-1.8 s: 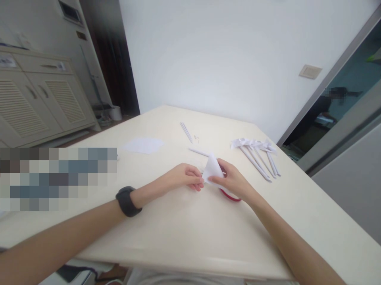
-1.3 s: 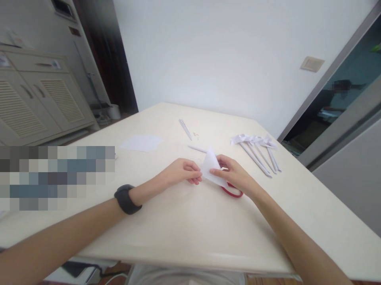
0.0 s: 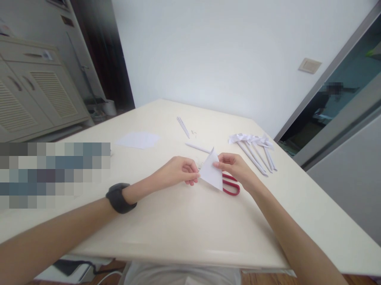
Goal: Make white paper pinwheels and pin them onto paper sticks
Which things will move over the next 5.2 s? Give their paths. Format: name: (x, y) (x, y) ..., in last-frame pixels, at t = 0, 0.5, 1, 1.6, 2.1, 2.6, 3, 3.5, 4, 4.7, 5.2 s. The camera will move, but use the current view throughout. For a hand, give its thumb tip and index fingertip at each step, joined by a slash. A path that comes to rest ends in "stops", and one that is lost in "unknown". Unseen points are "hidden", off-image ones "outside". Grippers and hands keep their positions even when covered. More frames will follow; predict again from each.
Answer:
folded white paper triangle: (212, 170) (209, 170) (209, 163) (213, 160) (209, 163) (207, 151) (202, 146) (212, 172) (212, 174) (212, 175) (211, 163)
left hand: (202, 174)/(197, 177) (196, 173)/(194, 176) (190, 163)/(188, 166) (193, 155)/(193, 157) (199, 161)/(196, 165) (195, 154)/(193, 159) (192, 150)/(191, 156) (200, 169)/(196, 174) (203, 171)/(198, 177) (203, 171)/(197, 177) (201, 163)/(196, 169)
right hand: (215, 164)/(219, 167) (221, 158)/(219, 160) (229, 149)/(222, 167) (216, 160)/(214, 172) (212, 163)/(211, 172) (213, 161)/(217, 169) (211, 161)/(212, 167) (214, 161)/(211, 161) (224, 151)/(222, 166) (224, 152)/(216, 158) (216, 159)/(212, 170)

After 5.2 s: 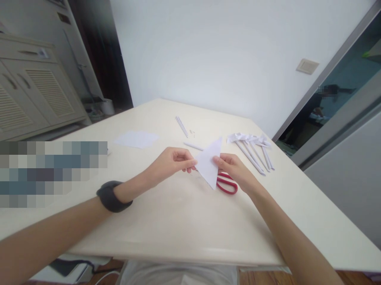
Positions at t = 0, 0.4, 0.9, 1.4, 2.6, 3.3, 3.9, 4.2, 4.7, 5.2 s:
folded white paper triangle: (209, 162) (201, 148) (201, 147) (202, 159) (205, 155) (200, 157) (203, 163) (214, 154) (209, 158) (213, 149)
left hand: (198, 162)/(193, 168) (192, 149)/(189, 157) (190, 149)/(187, 156) (199, 163)/(200, 165) (200, 172)/(201, 172) (199, 168)/(199, 169) (199, 175)/(198, 176) (193, 166)/(191, 168) (195, 167)/(192, 170) (191, 157)/(190, 161)
right hand: (213, 158)/(209, 169) (210, 166)/(207, 175) (210, 170)/(213, 178) (210, 163)/(213, 167) (216, 161)/(221, 169) (210, 163)/(207, 165) (211, 174)/(209, 174) (222, 163)/(223, 166) (215, 168)/(218, 171) (218, 160)/(220, 163)

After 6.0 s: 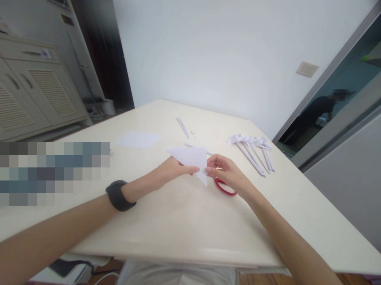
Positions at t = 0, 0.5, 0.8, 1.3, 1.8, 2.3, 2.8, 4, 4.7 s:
folded white paper triangle: (193, 160) (194, 175) (194, 187) (193, 198) (190, 189) (181, 198) (180, 199) (210, 179) (200, 173)
left hand: (199, 171)/(197, 170) (199, 164)/(196, 166) (203, 167)/(200, 169) (203, 167)/(200, 172) (202, 170)/(200, 173) (199, 178)/(199, 184) (196, 181)/(195, 186) (197, 183)/(195, 176) (194, 171)/(192, 173)
right hand: (208, 170)/(208, 169) (205, 176)/(211, 179) (204, 178)/(211, 185) (204, 187)/(208, 192) (204, 177)/(210, 186) (204, 178)/(207, 185) (203, 179)/(205, 186) (212, 165)/(215, 169) (229, 172)/(229, 172)

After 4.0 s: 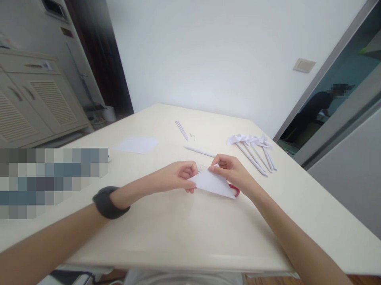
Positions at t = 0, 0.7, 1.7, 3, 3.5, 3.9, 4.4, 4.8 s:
folded white paper triangle: (210, 182) (199, 176) (198, 158) (175, 140) (165, 138) (164, 140) (167, 143) (168, 142)
red-handled scissors: (233, 188) (233, 188) (225, 159) (211, 170) (206, 178) stops
left hand: (197, 186)/(194, 179) (193, 174)/(191, 176) (190, 154)/(191, 151) (195, 164)/(194, 170) (191, 158)/(189, 165) (192, 159)/(192, 166) (194, 161)/(192, 171) (194, 163)/(192, 170)
right hand: (212, 167)/(214, 171) (229, 173)/(230, 173) (213, 170)/(220, 166) (200, 181)/(207, 176) (206, 174)/(197, 189) (204, 173)/(192, 184) (202, 175)/(190, 183) (200, 175)/(193, 189)

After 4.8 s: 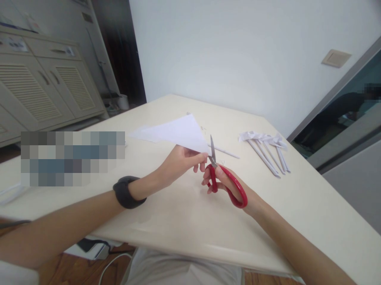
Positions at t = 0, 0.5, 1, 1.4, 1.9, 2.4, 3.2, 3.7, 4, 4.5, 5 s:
folded white paper triangle: (185, 132) (186, 132) (186, 134) (187, 136) (188, 138) (190, 140) (191, 143) stops
left hand: (209, 155)/(206, 162) (210, 156)/(207, 161) (211, 160)/(207, 165) (211, 161)/(207, 168) (212, 162)/(208, 170) (212, 164)/(207, 173) (212, 167)/(208, 176) stops
right hand: (215, 168)/(205, 181) (214, 172)/(206, 184) (213, 173)/(210, 186) (213, 173)/(209, 185) (213, 171)/(208, 185) (211, 172)/(206, 185) (211, 175)/(209, 184) (209, 175)/(212, 183) (209, 176)/(214, 185) (211, 172)/(213, 183) (211, 171)/(208, 185)

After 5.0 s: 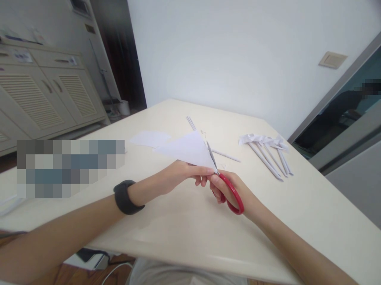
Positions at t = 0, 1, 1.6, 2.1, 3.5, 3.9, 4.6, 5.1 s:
folded white paper triangle: (191, 150) (204, 183) (201, 174) (200, 171) (197, 165) stops
red-handled scissors: (221, 180) (232, 165) (228, 165) (236, 168) (222, 180) (221, 179) (220, 179) (222, 175)
left hand: (215, 171)/(209, 181) (198, 217)/(199, 218) (210, 162)/(212, 161) (209, 160)/(210, 157) (206, 155)/(205, 148) stops
right hand: (211, 177)/(209, 190) (221, 176)/(224, 171) (219, 176)/(224, 173) (232, 162)/(226, 179) (212, 176)/(215, 191) (212, 176)/(214, 191) (211, 178)/(215, 192) (215, 170)/(220, 188)

